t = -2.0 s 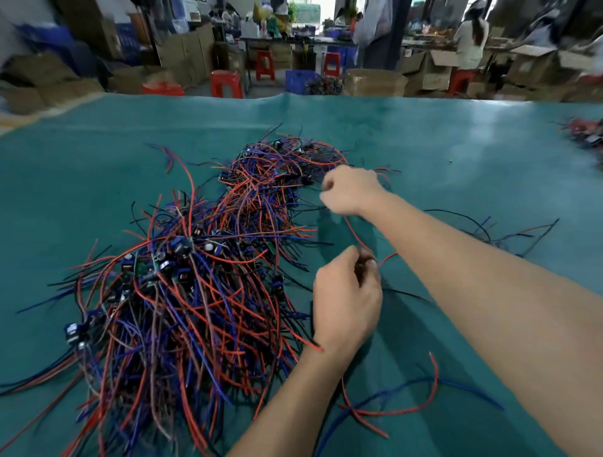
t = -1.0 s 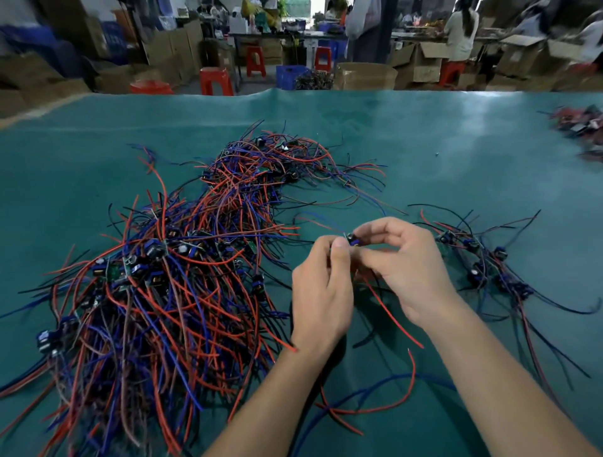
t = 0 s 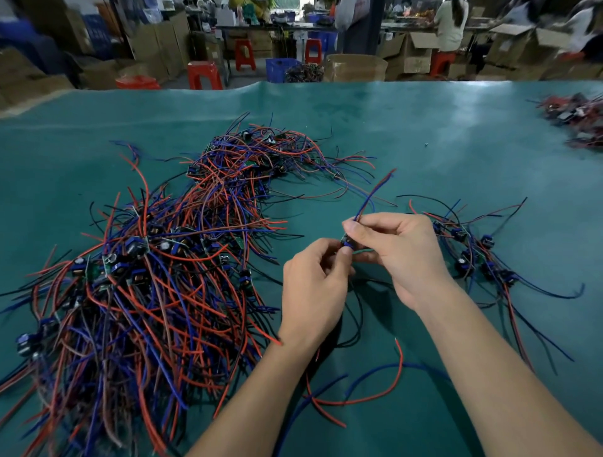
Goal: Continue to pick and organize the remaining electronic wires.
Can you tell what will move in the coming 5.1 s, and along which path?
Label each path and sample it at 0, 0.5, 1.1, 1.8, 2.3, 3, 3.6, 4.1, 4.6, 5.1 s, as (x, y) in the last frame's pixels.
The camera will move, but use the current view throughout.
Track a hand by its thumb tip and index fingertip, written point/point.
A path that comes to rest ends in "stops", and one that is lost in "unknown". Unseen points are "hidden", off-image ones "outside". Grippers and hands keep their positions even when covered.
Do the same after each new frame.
small circuit board with colored wires: (348, 242) (364, 246) (351, 220) hidden hidden hidden hidden hidden hidden hidden
small circuit board with colored wires: hidden hidden hidden hidden (338, 177) (335, 233) (358, 241) (342, 232) (443, 164) hidden
left hand: (347, 245)/(352, 253) (351, 254)/(359, 261) (337, 246)/(346, 259) (337, 245)/(343, 248) (332, 244)/(336, 243) (334, 246)/(343, 267) (351, 249)/(354, 268) (333, 241)/(340, 255) (355, 248)/(353, 266) (340, 246)/(344, 257)
right hand: (345, 225)/(345, 226) (417, 188)/(418, 194) (341, 223)/(345, 235) (265, 155)/(280, 171) (358, 192)/(355, 188) (353, 242)/(351, 256) (362, 234)/(362, 234) (480, 205)/(480, 207) (433, 151)/(430, 163) (289, 121)/(284, 127)

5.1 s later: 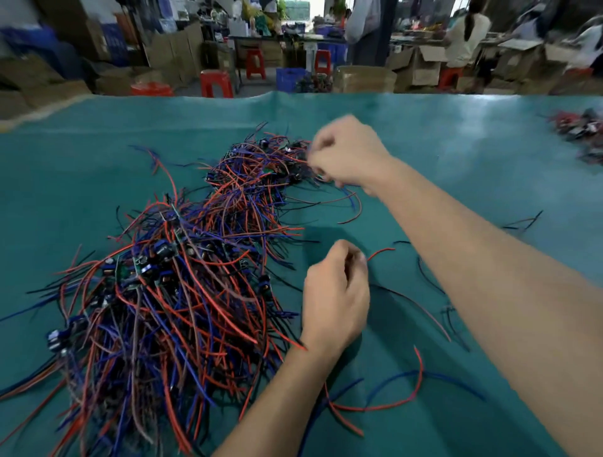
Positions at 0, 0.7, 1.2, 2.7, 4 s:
small circuit board with colored wires: hidden hidden hidden (374, 251) (358, 250)
left hand: (358, 254)/(361, 266) (349, 249)/(355, 253) (354, 262)/(355, 247) (377, 280)/(377, 278) (358, 258)/(367, 260)
right hand: (308, 132)/(303, 137) (380, 205)/(383, 210) (370, 196)/(360, 193) (378, 242)/(388, 237) (359, 246)/(359, 244)

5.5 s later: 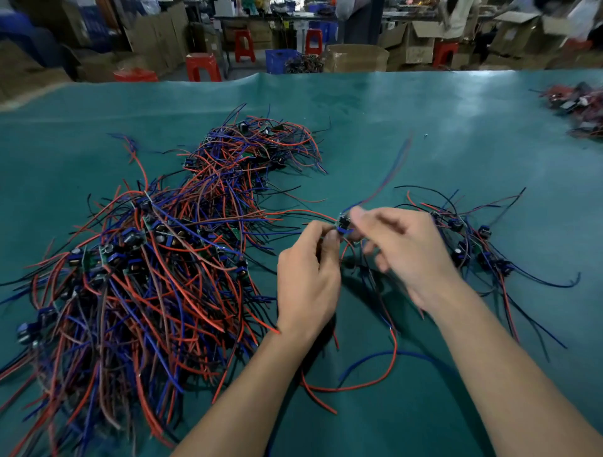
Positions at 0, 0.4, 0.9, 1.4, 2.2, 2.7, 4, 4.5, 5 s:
small circuit board with colored wires: (344, 224) (453, 167) hidden hidden hidden hidden hidden hidden hidden
small circuit board with colored wires: hidden (354, 234) (354, 234) (401, 194) (349, 233) (336, 223) hidden hidden hidden
left hand: (332, 230)/(337, 243) (353, 243)/(354, 257) (323, 232)/(329, 238) (324, 226)/(332, 243) (343, 242)/(349, 247) (330, 232)/(334, 242) (339, 237)/(341, 245) (334, 247)/(339, 240) (323, 221)/(332, 237)
right hand: (357, 210)/(352, 227) (470, 144)/(454, 164) (289, 160)/(300, 179) (386, 196)/(385, 189) (354, 211)/(361, 213) (475, 179)/(482, 185) unknown

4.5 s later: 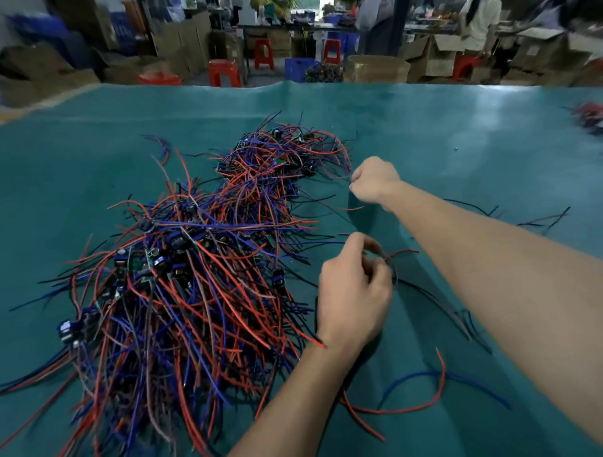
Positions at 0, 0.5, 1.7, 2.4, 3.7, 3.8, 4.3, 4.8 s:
small circuit board with colored wires: hidden (404, 217) (384, 247) (389, 248) (392, 242) (378, 236) (414, 216) hidden
left hand: (375, 261)/(380, 254) (365, 233)/(371, 250) (376, 236)/(377, 269) (378, 237)/(380, 271) (377, 253)/(388, 258) (366, 246)/(374, 255) (387, 251)/(391, 262) unknown
right hand: (357, 182)/(355, 179) (410, 214)/(404, 223) (382, 251)/(391, 245) (386, 240)/(390, 241) (516, 200)/(518, 202) (497, 206)/(491, 214) (399, 224)/(410, 210) unknown

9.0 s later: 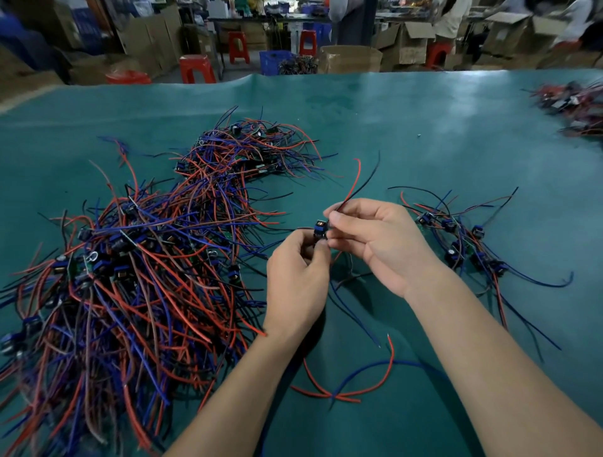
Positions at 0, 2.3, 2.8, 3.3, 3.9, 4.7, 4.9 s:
small circuit board with colored wires: hidden hidden hidden (244, 188) (244, 188) (317, 226) (319, 231)
tangled bunch of wired circuit boards: (239, 155) (238, 158) (241, 157) (273, 146) (286, 146) stops
right hand: (331, 219)/(330, 220) (171, 203)/(187, 199) (204, 195)/(205, 206) (284, 175)/(273, 174) (292, 194)/(294, 190) (325, 233)/(317, 222) (325, 233)/(327, 224)

